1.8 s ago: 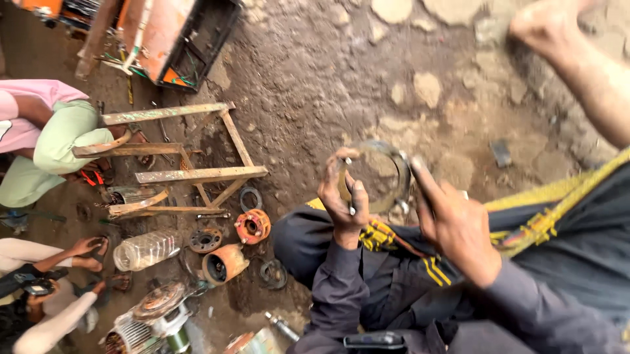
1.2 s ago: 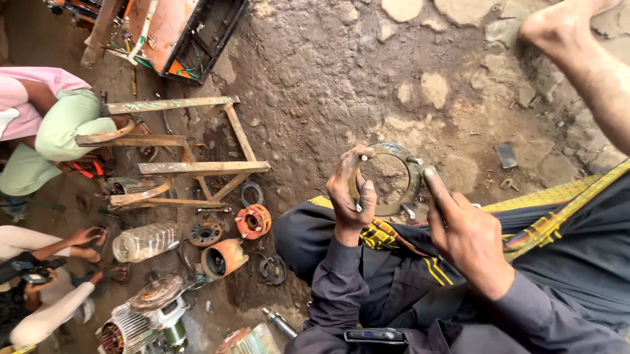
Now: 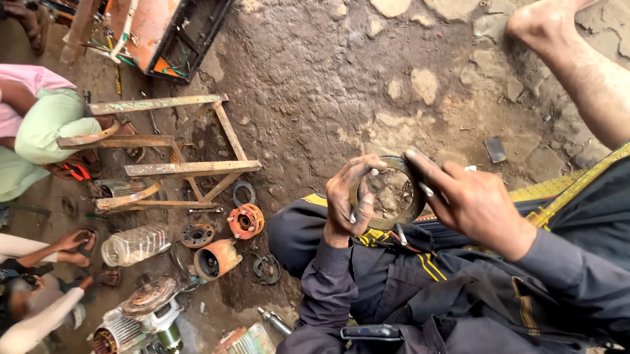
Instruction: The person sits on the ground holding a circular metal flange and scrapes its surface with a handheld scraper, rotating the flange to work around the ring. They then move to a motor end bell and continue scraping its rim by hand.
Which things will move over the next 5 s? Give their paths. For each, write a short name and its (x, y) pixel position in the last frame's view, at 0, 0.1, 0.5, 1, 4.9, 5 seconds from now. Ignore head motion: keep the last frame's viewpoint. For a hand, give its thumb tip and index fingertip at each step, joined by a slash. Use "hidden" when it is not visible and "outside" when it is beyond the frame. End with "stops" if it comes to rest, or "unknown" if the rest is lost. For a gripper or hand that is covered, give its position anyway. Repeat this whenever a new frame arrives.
metal ring flange with studs: (390, 191) (390, 188) (379, 173) (374, 174) hidden (386, 152)
flat metal scraper: (414, 171) (420, 168) (428, 198) (417, 201) hidden hidden
orange cylindrical motor end bell: (217, 260) (217, 260) (217, 260) (217, 260) (199, 243) (208, 243)
left hand: (368, 190)/(374, 161) (364, 187)/(372, 158) (368, 174)/(355, 142) (364, 183)/(350, 152) (208, 243)/(205, 246) (211, 245)/(208, 248)
right hand: (434, 193)/(419, 153) (435, 188)/(420, 149) (426, 213)/(428, 185) (417, 219)/(418, 201) unknown

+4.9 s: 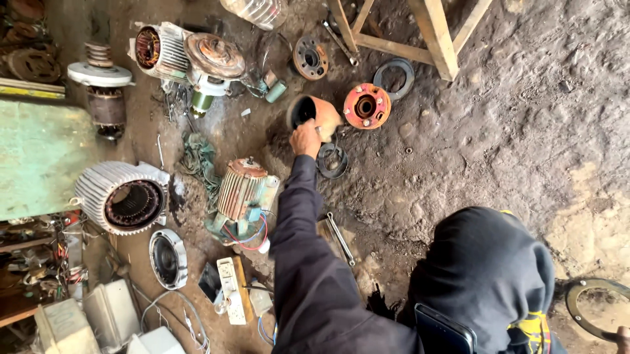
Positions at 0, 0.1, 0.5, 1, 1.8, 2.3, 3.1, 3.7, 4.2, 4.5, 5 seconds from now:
metal ring flange with studs: hidden (609, 313) outside outside outside outside outside outside outside outside outside
orange cylindrical motor end bell: (314, 117) (321, 130) (392, 198) outside outside stops
left hand: (320, 125)/(314, 123) (321, 133)/(315, 131) (384, 201)/(376, 193) outside outside outside/(615, 338) outside/(622, 327) outside outside outside outside

